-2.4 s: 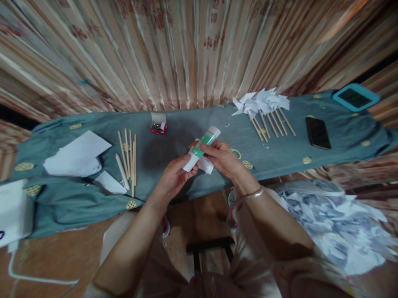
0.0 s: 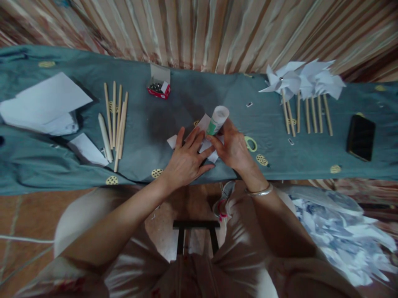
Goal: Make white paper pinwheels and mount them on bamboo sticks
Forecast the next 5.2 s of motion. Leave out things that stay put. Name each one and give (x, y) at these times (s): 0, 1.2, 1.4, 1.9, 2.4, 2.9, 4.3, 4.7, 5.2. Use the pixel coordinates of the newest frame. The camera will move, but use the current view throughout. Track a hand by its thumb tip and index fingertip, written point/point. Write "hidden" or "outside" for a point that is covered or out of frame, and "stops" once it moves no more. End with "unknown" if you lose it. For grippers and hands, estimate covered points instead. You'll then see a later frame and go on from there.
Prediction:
white and green glue stick: (216, 122) (222, 123) (222, 120) (217, 120) (218, 124) (222, 120) (218, 119) (217, 123) (251, 109)
right hand: (206, 135)/(210, 127) (210, 138)/(214, 129) (209, 134)/(214, 127) (206, 135)/(211, 128) (208, 139)/(211, 129) (211, 135)/(215, 125) (208, 134)/(212, 126) (207, 137)/(213, 130) (233, 117)/(235, 115)

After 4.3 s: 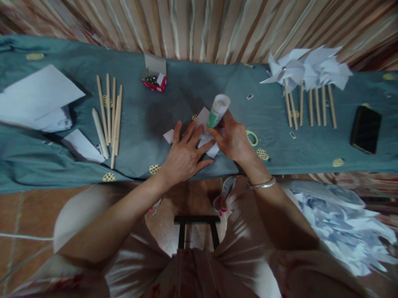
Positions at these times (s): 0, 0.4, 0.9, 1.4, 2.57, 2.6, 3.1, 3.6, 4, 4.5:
white and green glue stick: (216, 113) (216, 116) (252, 101) (257, 105) (219, 123) (218, 123) (211, 128) (168, 118) stops
white glue stick cap: (169, 136) (169, 136) (169, 136) (172, 134) (192, 135) (192, 135) (188, 138) (152, 128) (151, 131) (151, 131)
left hand: (212, 160)/(216, 141) (212, 160)/(216, 142) (213, 160)/(216, 138) (176, 139)/(177, 126) (198, 142)/(196, 129) (198, 142)/(196, 130) (199, 143)/(196, 131) (165, 127)/(162, 122) (198, 152)/(203, 140) (203, 152)/(207, 149)
right hand: (206, 128)/(211, 120) (206, 132)/(212, 124) (232, 109)/(235, 108) (258, 99)/(249, 106) (221, 123)/(220, 122) (220, 123)/(220, 123) (207, 128)/(207, 129) (225, 137)/(219, 134) (223, 148)/(211, 141) (221, 151)/(213, 144)

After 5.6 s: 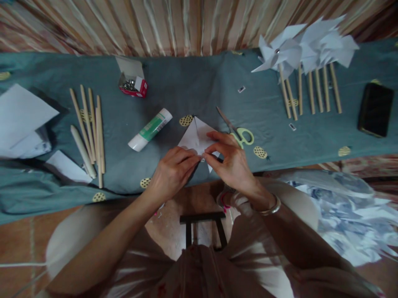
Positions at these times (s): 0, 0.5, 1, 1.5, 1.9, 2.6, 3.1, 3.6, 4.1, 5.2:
left hand: (198, 164)/(202, 159) (198, 160)/(201, 156) (197, 160)/(201, 157) (197, 161)/(201, 157) (197, 160)/(201, 156) (187, 159)/(191, 155) (198, 168)/(198, 165) (196, 169)/(197, 167) (199, 173)/(202, 165) (199, 170)/(203, 166)
right hand: (205, 153)/(205, 157) (205, 153)/(206, 157) (210, 152)/(199, 150) (208, 155)/(195, 153) (219, 142)/(206, 127) (220, 155)/(208, 150) (220, 160)/(206, 156) (206, 158)/(202, 160) (198, 154)/(195, 158) (197, 155)/(196, 156)

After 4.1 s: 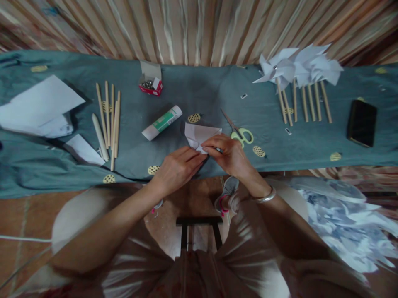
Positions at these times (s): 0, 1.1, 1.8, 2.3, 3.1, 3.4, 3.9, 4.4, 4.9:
white pinwheel paper square: (201, 140) (201, 140) (201, 140) (201, 140) (201, 141) (201, 141) (208, 147) stops
left hand: (203, 163)/(206, 157) (203, 161)/(206, 158) (202, 161)/(204, 160) (201, 160)/(204, 157) (198, 156)/(197, 151) (204, 159)/(201, 157) (198, 165)/(199, 164) (202, 169)/(210, 163) (205, 168)/(208, 165)
right hand: (203, 147)/(200, 151) (202, 148)/(201, 150) (208, 151)/(198, 149) (212, 149)/(200, 146) (220, 149)/(209, 145) (219, 151)/(210, 145) (218, 160)/(214, 162) (214, 156)/(214, 162) (214, 156)/(214, 160)

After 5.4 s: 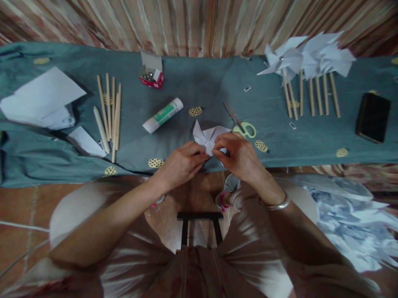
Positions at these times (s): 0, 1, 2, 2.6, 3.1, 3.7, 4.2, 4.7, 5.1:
left hand: (206, 161)/(210, 160) (204, 161)/(211, 160) (205, 160)/(208, 157) (200, 155)/(206, 151) (196, 148)/(200, 130) (197, 144)/(197, 122) (198, 145)/(197, 120) (197, 145)/(197, 120) (199, 149)/(199, 124)
right hand: (215, 150)/(215, 155) (215, 151)/(206, 151) (218, 149)/(208, 146) (224, 134)/(221, 121) (222, 138)/(218, 126) (210, 143)/(215, 120) (204, 145)/(209, 119) (205, 145)/(211, 118) (210, 143)/(213, 121)

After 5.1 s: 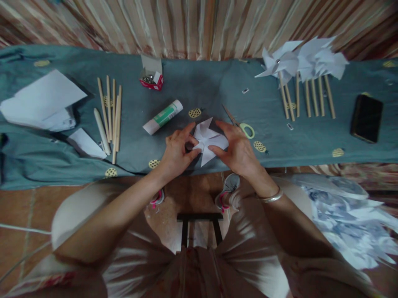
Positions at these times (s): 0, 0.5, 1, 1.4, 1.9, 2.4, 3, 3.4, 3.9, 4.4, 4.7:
left hand: (198, 149)/(199, 125) (207, 164)/(208, 157) (208, 162)/(207, 161) (205, 160)/(203, 161) (198, 160)/(201, 159) (202, 164)/(206, 159) stops
right hand: (209, 144)/(212, 122) (219, 143)/(217, 134) (222, 145)/(209, 139) (224, 148)/(210, 141) (219, 160)/(214, 156) (208, 151)/(205, 153) (205, 151)/(204, 144) (211, 155)/(211, 154) (210, 155)/(204, 154) stops

